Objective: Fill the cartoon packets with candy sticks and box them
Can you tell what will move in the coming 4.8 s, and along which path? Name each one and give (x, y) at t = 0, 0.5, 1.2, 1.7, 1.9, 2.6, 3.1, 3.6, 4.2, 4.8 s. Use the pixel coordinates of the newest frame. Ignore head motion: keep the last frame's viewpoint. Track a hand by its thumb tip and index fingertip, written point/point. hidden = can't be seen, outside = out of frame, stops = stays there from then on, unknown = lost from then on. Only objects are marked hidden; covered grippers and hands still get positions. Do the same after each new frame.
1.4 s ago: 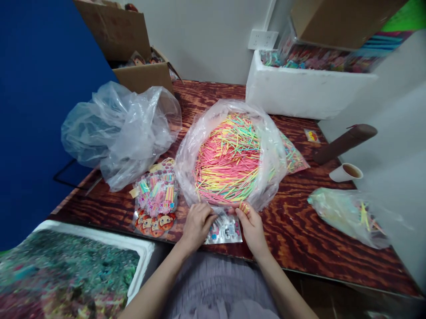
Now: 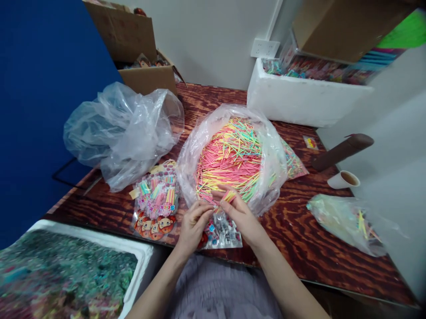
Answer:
cartoon candy packet: (210, 223) (195, 223) (157, 197) (161, 197) (160, 197) (160, 205) stops
bunch of mixed-color candy sticks: hidden hidden hidden hidden (246, 166) (241, 180) (237, 169) (238, 181) (234, 187) (230, 223)
left hand: (212, 210)/(216, 210) (195, 209)/(196, 204) (165, 188)/(166, 192) (168, 188)/(169, 186) (167, 189)/(163, 180) (193, 197)/(194, 188) (196, 197)/(198, 189) (212, 193)/(215, 188) (231, 183)/(228, 169) (216, 222)/(219, 217)
right hand: (222, 200)/(219, 190) (201, 210)/(196, 196) (245, 176)/(241, 175) (243, 174)/(241, 174) (248, 172)/(244, 173) (243, 185)/(239, 185) (238, 174)/(241, 178) (234, 187)/(237, 188) (229, 193)/(230, 192) (225, 223)/(221, 228)

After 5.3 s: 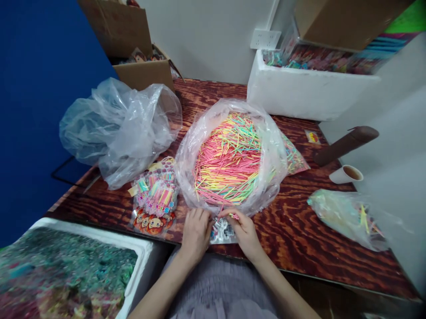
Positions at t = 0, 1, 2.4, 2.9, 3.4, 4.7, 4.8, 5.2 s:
cartoon candy packet: (217, 229) (204, 223) (196, 226) (176, 225) (155, 197) hidden hidden hidden
stack of filled cartoon packets: (154, 198) (154, 198) (154, 198) (154, 198) (154, 195) (165, 185) (164, 185) (157, 193)
bunch of mixed-color candy sticks: (234, 216) (228, 211) (212, 200) hidden hidden hidden hidden hidden
left hand: (213, 220)/(212, 222) (190, 197)/(190, 208) (202, 210)/(207, 208) (183, 207)/(186, 202) (170, 197)/(153, 183) (164, 187)/(146, 176) (164, 187)/(146, 176) (162, 202)/(143, 182)
right hand: (228, 216)/(221, 218) (227, 220)/(222, 222) (221, 192)/(219, 182) (186, 210)/(179, 206) (209, 204)/(202, 207) unknown

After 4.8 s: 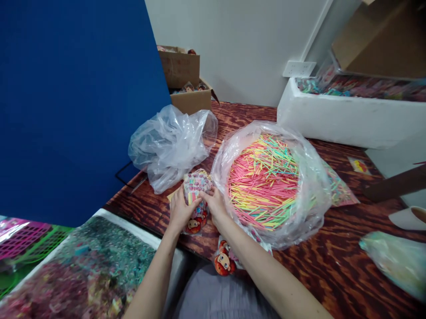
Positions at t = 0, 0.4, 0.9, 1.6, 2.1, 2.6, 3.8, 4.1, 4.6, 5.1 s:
stack of filled cartoon packets: (197, 196) (193, 203) (194, 211) (198, 212) (174, 226) outside outside outside outside outside
left hand: (199, 198)/(183, 184) (197, 212)/(182, 190) (201, 226)/(171, 198) (202, 223)/(189, 203) (178, 263)/(157, 223) unknown
right hand: (200, 192)/(205, 187) (192, 207)/(197, 192) (195, 229)/(196, 201) (196, 225)/(199, 203) unknown

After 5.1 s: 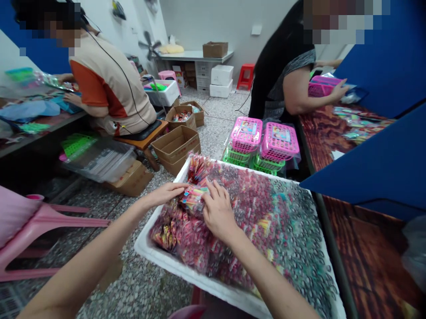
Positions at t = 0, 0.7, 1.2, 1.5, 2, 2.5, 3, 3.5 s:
stack of filled cartoon packets: (194, 198) (190, 198) (184, 197) (181, 194) (184, 195) (184, 193) (186, 191) (189, 197)
left hand: (186, 190)/(191, 187) (178, 216)/(184, 211) (179, 218)/(182, 211) (180, 219)/(181, 214) (176, 203)/(177, 205) (179, 209)/(181, 207) (179, 193)/(185, 192) (186, 194)/(189, 194)
right hand: (203, 204)/(200, 196) (201, 193)/(196, 189) (187, 204)/(190, 206) (179, 204)/(183, 205) (188, 204)/(186, 199) (181, 204)/(190, 199) (185, 203)/(189, 200) (185, 211)/(186, 192)

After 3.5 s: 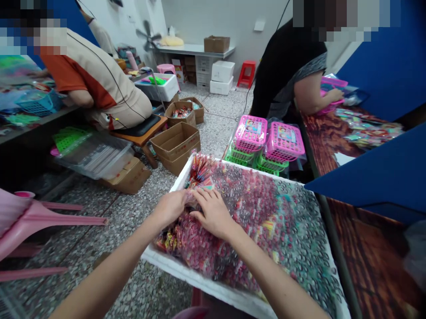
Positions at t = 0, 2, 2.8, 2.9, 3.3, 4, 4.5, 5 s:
left hand: (191, 194)/(193, 193) outside outside outside outside outside unknown

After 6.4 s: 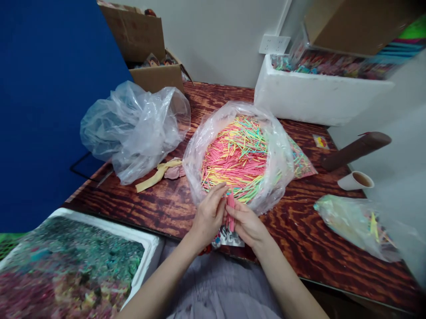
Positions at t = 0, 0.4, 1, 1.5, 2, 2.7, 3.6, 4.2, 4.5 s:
cartoon candy packet: (223, 237) (224, 235) (222, 231) (217, 228) (210, 224) (204, 222) (209, 219) (201, 222) (193, 224)
bunch of pink candy sticks: (230, 213) (232, 224) (243, 224) (243, 221) (240, 217) (239, 184) (228, 191) (205, 207) hidden
left hand: (223, 202)/(230, 191) (220, 229)/(221, 216) (213, 215)/(215, 215) (201, 205)/(203, 208) (193, 202)/(194, 200) (201, 206)/(205, 208) (207, 209)/(210, 208) (198, 212)/(200, 209) (196, 206)/(200, 208)
right hand: (227, 205)/(224, 203) (227, 223)/(223, 227) (236, 221)/(228, 224) (235, 220)/(228, 223) (234, 215)/(229, 216) (234, 185)/(235, 189) (226, 184)/(221, 188) (215, 218)/(207, 198) (203, 218)/(194, 196)

